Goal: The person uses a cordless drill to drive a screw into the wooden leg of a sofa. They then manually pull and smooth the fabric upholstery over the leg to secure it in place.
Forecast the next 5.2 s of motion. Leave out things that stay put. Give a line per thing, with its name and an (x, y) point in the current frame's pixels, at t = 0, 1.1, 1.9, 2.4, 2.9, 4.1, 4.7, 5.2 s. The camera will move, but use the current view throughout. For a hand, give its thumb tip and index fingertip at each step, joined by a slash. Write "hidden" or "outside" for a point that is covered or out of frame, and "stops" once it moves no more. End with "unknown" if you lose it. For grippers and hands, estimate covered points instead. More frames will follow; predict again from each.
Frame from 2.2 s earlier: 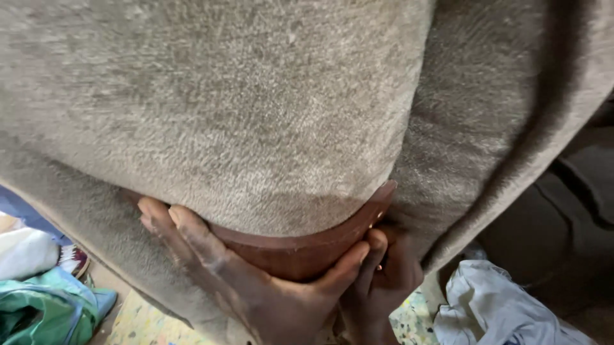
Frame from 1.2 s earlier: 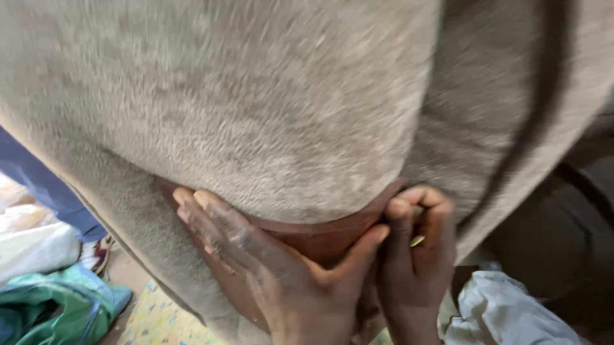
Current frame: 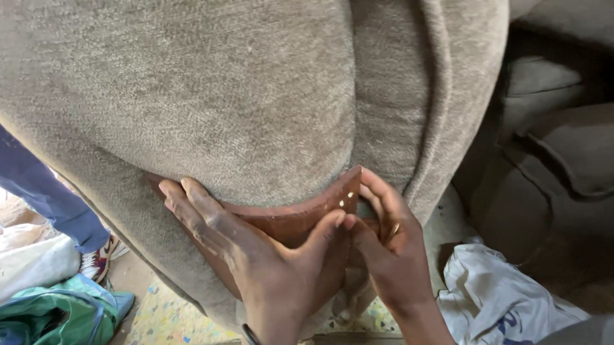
curved brown wooden panel: (273, 244) (297, 245) (291, 240) (280, 256) (228, 257) (198, 243) (209, 229) (296, 217)
small brass screw: (395, 229) hidden hidden (365, 261) (244, 167) (239, 189) (455, 206) (543, 213)
left hand: (340, 210)/(184, 185) (339, 203)/(188, 182) (326, 221)/(200, 180) (269, 241)/(209, 180) (240, 247)/(185, 182) (207, 218)/(155, 188) (235, 213)/(172, 176) (344, 213)/(239, 176)
right hand: (347, 216)/(357, 171) (429, 295)/(417, 296) (335, 314)/(325, 303) (363, 267)/(348, 245) (244, 174)/(237, 154) (227, 191)/(234, 170) (239, 201)/(238, 185) (493, 228)/(489, 237)

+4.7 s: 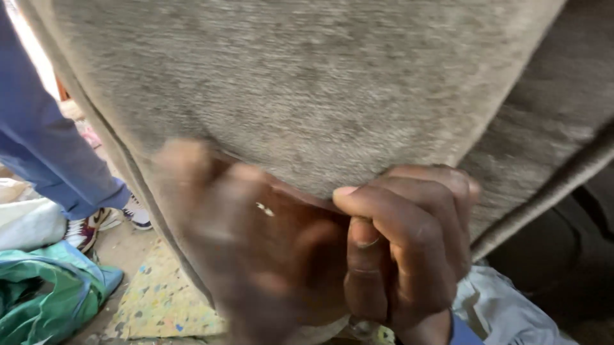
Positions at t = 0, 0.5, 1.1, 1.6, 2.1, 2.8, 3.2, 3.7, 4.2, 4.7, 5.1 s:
curved brown wooden panel: (302, 249) (389, 242) (434, 258) (402, 263) (342, 259) (312, 233) (323, 233) (338, 235) (325, 212) (327, 201) (321, 196)
small brass screw: (537, 245) (598, 259) (569, 260) (536, 261) hidden hidden hidden (399, 303) (372, 314) (367, 312) (364, 312)
left hand: (327, 230)/(248, 168) (442, 243)/(329, 180) (479, 231)/(452, 154) (461, 215)/(447, 148) (453, 200)/(438, 195) (442, 219)/(470, 187) (434, 210)/(433, 180) (406, 276)/(296, 257) (286, 277)/(246, 276) (265, 292)/(265, 291) (268, 294)/(272, 299)
right hand: (370, 225)/(349, 197) (538, 266)/(531, 273) (547, 224)/(537, 224) (519, 239)/(522, 237) (390, 301)/(379, 283) (375, 321)/(376, 288) (367, 326)/(364, 297) (378, 286)/(390, 273) (346, 308)/(388, 258) (344, 301)/(392, 258) (344, 299)/(391, 259)

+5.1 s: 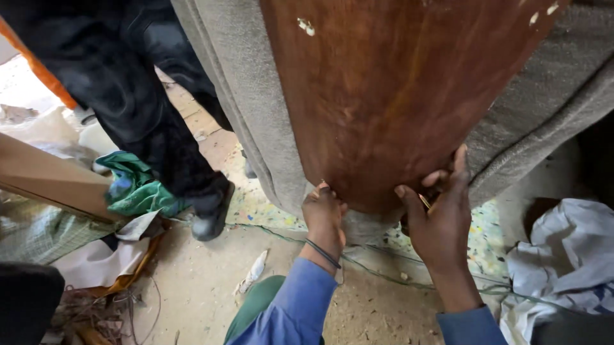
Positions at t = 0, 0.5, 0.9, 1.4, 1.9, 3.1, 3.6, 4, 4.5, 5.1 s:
curved brown wooden panel: (389, 81) (385, 83) (378, 84) (373, 85) (369, 87) (378, 90) (381, 84) stops
small brass screw: (424, 201) (427, 201) (425, 200) (420, 199) (421, 199) (422, 199) (421, 201) (421, 206) (433, 208) (462, 206)
left hand: (326, 191)/(329, 193) (322, 190)/(323, 182) (325, 185)/(325, 190) (321, 182)/(321, 190) (321, 183)/(320, 186) (320, 179)/(322, 184) (322, 177)/(327, 184) (320, 179)/(325, 187) (341, 187)/(347, 194) (340, 184)/(344, 193)
right hand: (403, 188)/(466, 148) (405, 189)/(469, 146) (403, 187)/(467, 150) (401, 186)/(466, 149) (399, 185)/(465, 147) (400, 185)/(466, 150) (401, 183)/(464, 150) (407, 190)/(456, 158) (419, 201)/(452, 155) (430, 201)/(440, 184)

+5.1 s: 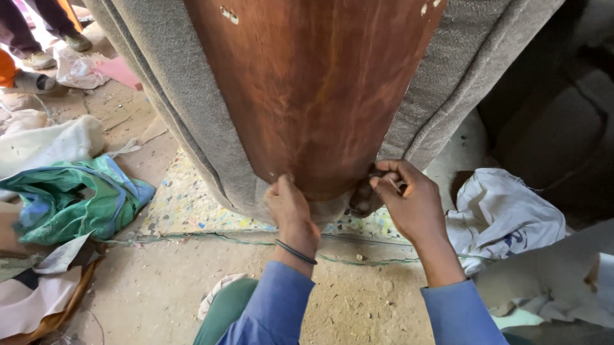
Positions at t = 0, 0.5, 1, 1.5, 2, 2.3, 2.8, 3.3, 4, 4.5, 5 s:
curved brown wooden panel: (315, 77) (322, 86) (319, 89) (317, 86) (312, 85) (310, 86) (320, 86) (319, 84) (322, 88) stops
small brass screw: (398, 183) (395, 184) (392, 185) (392, 184) (389, 183) (389, 184) (388, 186) (389, 186) (374, 189) (372, 192) hidden
left hand: (290, 178)/(294, 187) (272, 181)/(270, 175) (268, 183)/(271, 177) (265, 181)/(269, 180) (267, 173)/(270, 175) (268, 174)/(269, 179) (273, 181)/(272, 178) (275, 176)/(271, 173) stops
right hand: (372, 182)/(378, 165) (362, 187)/(378, 161) (370, 184)/(381, 156) (371, 183)/(380, 158) (366, 181)/(377, 157) (366, 182)/(377, 158) (364, 183)/(376, 159) (365, 183)/(378, 158) (353, 186)/(372, 162) (349, 187)/(372, 157) (349, 180)/(369, 152)

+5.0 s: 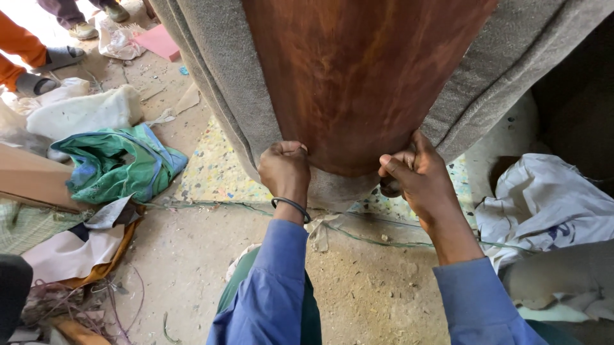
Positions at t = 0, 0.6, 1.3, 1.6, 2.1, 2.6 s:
curved brown wooden panel: (357, 58) (362, 49) (359, 48) (358, 50) (360, 53) (369, 48)
left hand: (301, 149)/(301, 149) (298, 142)/(304, 150) (291, 98)/(281, 127) (325, 108)/(273, 113) (349, 125)/(278, 105) (349, 120)/(266, 105)
right hand: (382, 156)/(405, 127) (393, 155)/(410, 129) (406, 166)/(413, 142) (390, 172)/(403, 143) (385, 172)/(407, 145) (421, 152)/(426, 132)

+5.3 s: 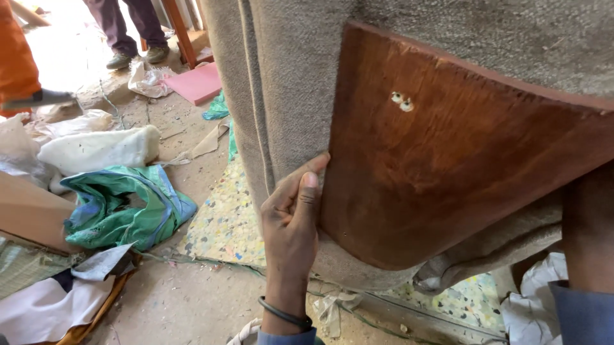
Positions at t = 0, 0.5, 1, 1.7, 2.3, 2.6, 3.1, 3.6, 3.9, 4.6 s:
curved brown wooden panel: (441, 158) (446, 152) (444, 172) (477, 177) (495, 150) (497, 161) (532, 153) (528, 171) (524, 187) (514, 155)
left hand: (314, 173)/(324, 156) (315, 174)/(323, 159) (338, 187)/(327, 161) (525, 148)/(351, 22) (559, 119)/(390, 30) outside/(415, 37) outside/(458, 15) outside/(451, 29) outside/(453, 15) outside/(448, 13)

